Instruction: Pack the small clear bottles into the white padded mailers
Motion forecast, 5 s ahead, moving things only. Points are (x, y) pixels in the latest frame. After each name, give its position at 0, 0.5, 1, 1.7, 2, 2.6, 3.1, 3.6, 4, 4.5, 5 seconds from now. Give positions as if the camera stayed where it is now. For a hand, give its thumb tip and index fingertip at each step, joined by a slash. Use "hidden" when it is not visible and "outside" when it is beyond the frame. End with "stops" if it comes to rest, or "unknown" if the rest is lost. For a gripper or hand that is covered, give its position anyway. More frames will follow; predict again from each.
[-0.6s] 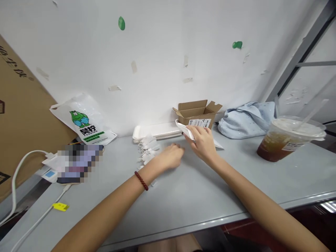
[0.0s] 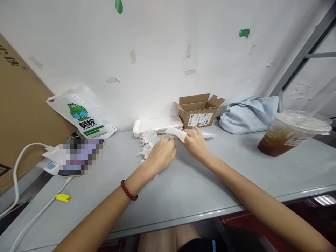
white padded mailer: (189, 134) (197, 135) (190, 132) (198, 137) (188, 141) stops
white padded mailer: hidden hidden hidden hidden (159, 124) (156, 122) (172, 128) (181, 140) (194, 139) (205, 135) (207, 137)
left hand: (174, 148)/(175, 148) (173, 143)/(179, 134) (171, 137)/(172, 136) (161, 129)/(162, 127) (159, 127)/(161, 130) (156, 129)/(160, 125) (174, 149)/(180, 141) (160, 135)/(160, 131) (167, 136)/(168, 135) (172, 155)/(176, 161) (169, 146)/(174, 149)
right hand: (178, 136)/(177, 135) (182, 136)/(178, 137) (186, 135)/(189, 119) (180, 146)/(178, 134) (187, 148)/(181, 138) (181, 139)/(184, 123) (186, 139)/(177, 127) (179, 150)/(173, 129) (182, 147)/(177, 129) (195, 135)/(190, 125) (193, 138)/(188, 128)

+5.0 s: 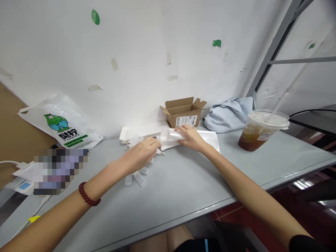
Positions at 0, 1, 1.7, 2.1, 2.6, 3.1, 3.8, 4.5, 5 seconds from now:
white padded mailer: (192, 139) (192, 140) (192, 139) (183, 141) (179, 142) stops
small clear bottle: (161, 152) (160, 149) (158, 136) (133, 138) (133, 147) (146, 150) hidden hidden hidden
small clear bottle: hidden hidden hidden hidden hidden hidden (133, 142) (139, 143) (142, 147)
left hand: (155, 151)/(160, 153) (154, 154)/(156, 159) (157, 146)/(156, 148) (135, 140)/(137, 142) (134, 144)/(137, 147) (148, 150)/(150, 152) (125, 149)/(125, 147) (131, 145)/(132, 147) (141, 148)/(145, 149)
right hand: (180, 140)/(175, 131) (180, 140)/(176, 132) (180, 140)/(176, 131) (172, 145)/(168, 135) (167, 148)/(163, 136) (167, 148)/(161, 137) (168, 145)/(164, 135) (168, 146)/(164, 136) (168, 149)/(160, 140)

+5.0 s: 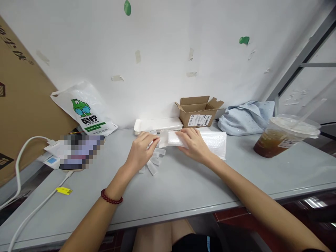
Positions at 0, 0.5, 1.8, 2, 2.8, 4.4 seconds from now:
white padded mailer: (194, 141) (191, 140) (194, 139) (191, 140) (186, 140) (203, 153)
small clear bottle: (157, 139) (160, 140) (157, 132) (162, 138) hidden hidden
left hand: (157, 140)/(160, 141) (156, 140)/(162, 138) (149, 131)/(148, 130) (160, 135)/(159, 135) (164, 142)/(163, 143) unknown
right hand: (181, 144)/(175, 135) (178, 145)/(175, 134) (180, 142)/(178, 131) (178, 144)/(176, 133) (178, 148)/(172, 135) (180, 146)/(178, 149)

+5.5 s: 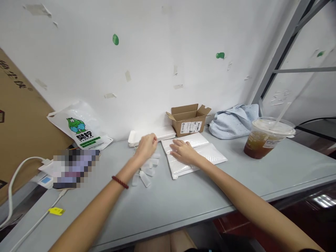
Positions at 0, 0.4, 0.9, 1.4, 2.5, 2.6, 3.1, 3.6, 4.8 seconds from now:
white padded mailer: (152, 136) (152, 136) (149, 130) (152, 140) (185, 146) (185, 147) (186, 149) stops
left hand: (156, 142)/(158, 144) (152, 139)/(153, 140) (149, 131)/(152, 133) (156, 158)/(162, 153) (138, 153)/(137, 153) (136, 160)/(136, 157) (138, 153)/(137, 155) (139, 156)/(139, 156) (145, 152)/(147, 151)
right hand: (172, 152)/(171, 150) (170, 152)/(172, 150) (169, 151)/(170, 149) (173, 148)/(162, 140) (171, 153)/(166, 141) stops

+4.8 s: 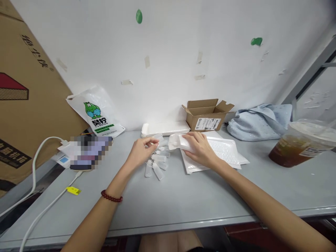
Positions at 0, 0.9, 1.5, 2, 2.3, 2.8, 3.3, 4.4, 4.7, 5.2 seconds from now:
white padded mailer: (204, 148) (203, 148) (206, 148) (205, 148) (203, 149) (199, 148) (184, 147) (181, 142) (191, 143) (187, 146)
small clear bottle: (157, 139) (159, 140) (167, 144) (169, 147) (176, 152) hidden hidden hidden hidden hidden
left hand: (160, 145)/(161, 144) (155, 138)/(154, 137) (162, 143)/(162, 141) (168, 148)/(168, 146) (177, 153)/(179, 153) (174, 151)/(172, 147) (175, 151)/(173, 149) (178, 151)/(175, 147) (175, 149)/(173, 150) (173, 146)/(174, 147)
right hand: (185, 149)/(182, 138) (185, 150)/(181, 137) (184, 153)/(180, 139) (188, 154)/(186, 139) (185, 159)/(181, 146) (185, 156)/(183, 142) (184, 156)/(178, 138) (188, 151)/(183, 153) (183, 161)/(182, 168) (193, 147)/(192, 151)

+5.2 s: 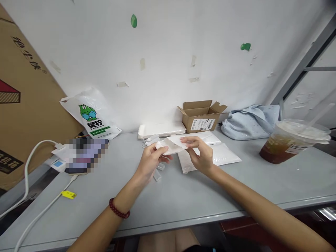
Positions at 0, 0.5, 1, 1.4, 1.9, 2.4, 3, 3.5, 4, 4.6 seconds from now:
white padded mailer: (183, 146) (186, 154) (179, 154) (186, 151) (199, 133) (195, 138) stops
white padded mailer: hidden hidden hidden hidden hidden (162, 128) (162, 128) (164, 127) (157, 127) (176, 139)
left hand: (169, 146)/(170, 147) (170, 154)/(165, 155) (171, 149)/(169, 152) (171, 151)/(174, 149) (177, 140)/(177, 147) (182, 140)/(178, 135) (164, 133)/(164, 132) (162, 133)/(163, 135) (153, 130)/(155, 129) (157, 140)/(156, 133)
right hand: (188, 146)/(187, 151) (179, 164)/(175, 170) (181, 152)/(171, 147) (188, 149)/(175, 147) (186, 138)/(195, 126) (192, 143)/(194, 137) (188, 144)/(185, 137) (190, 143)/(186, 136) (183, 142)/(187, 125) (189, 141)/(183, 139)

